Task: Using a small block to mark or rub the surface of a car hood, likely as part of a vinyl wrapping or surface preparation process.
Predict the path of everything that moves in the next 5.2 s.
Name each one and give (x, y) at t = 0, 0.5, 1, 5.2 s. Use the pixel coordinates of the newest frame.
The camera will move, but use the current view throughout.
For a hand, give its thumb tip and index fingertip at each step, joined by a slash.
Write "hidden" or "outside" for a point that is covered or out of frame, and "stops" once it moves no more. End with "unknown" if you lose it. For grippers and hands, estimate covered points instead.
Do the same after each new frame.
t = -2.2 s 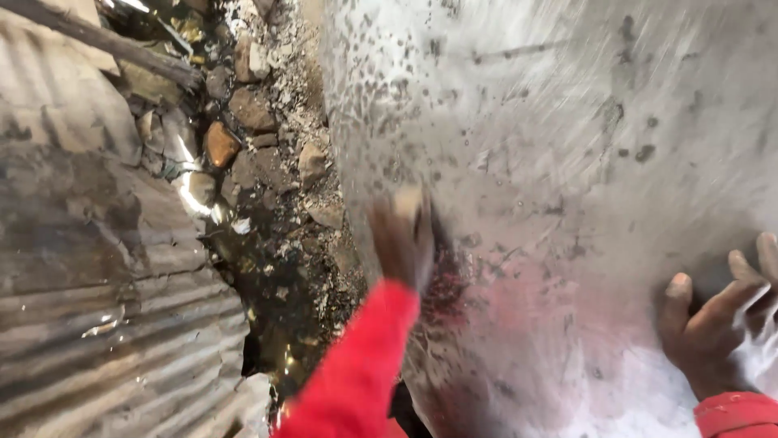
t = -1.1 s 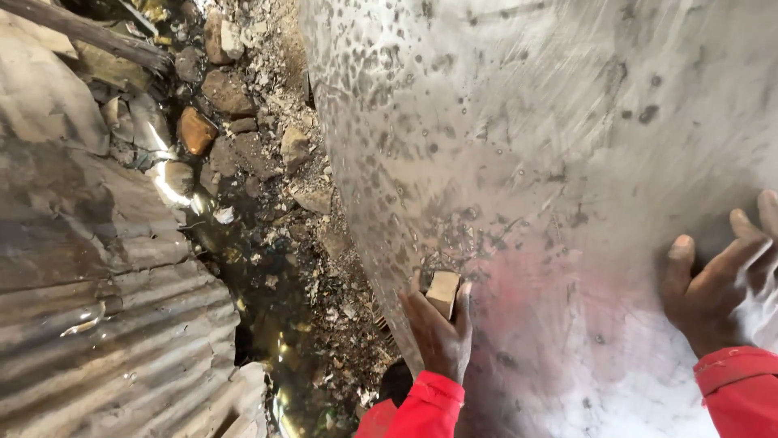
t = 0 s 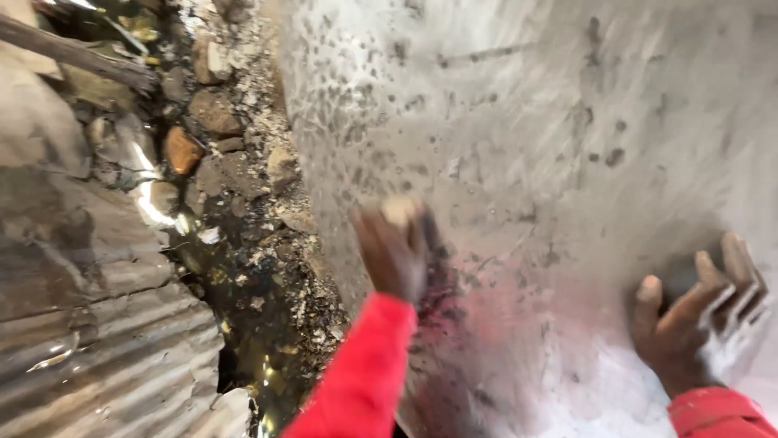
small tan sanding block: (400, 214) (366, 143) (358, 178) (395, 344)
left hand: (417, 202)/(389, 204) (381, 138)/(344, 130) (373, 169)/(336, 166) (408, 328)/(385, 334)

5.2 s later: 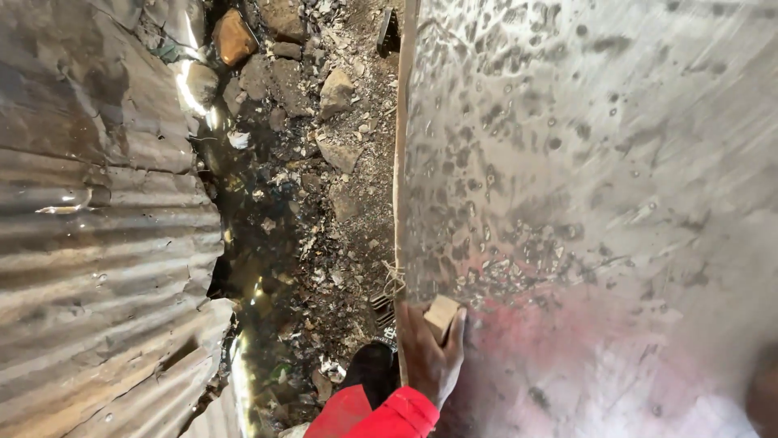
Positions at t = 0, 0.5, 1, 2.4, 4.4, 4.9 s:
small tan sanding block: (440, 318) (435, 47) (468, 255) (502, 80) outside outside
left hand: (460, 305)/(430, 304) (468, 45)/(415, 38) (488, 244)/(455, 232) (527, 83)/(486, 71) outside outside

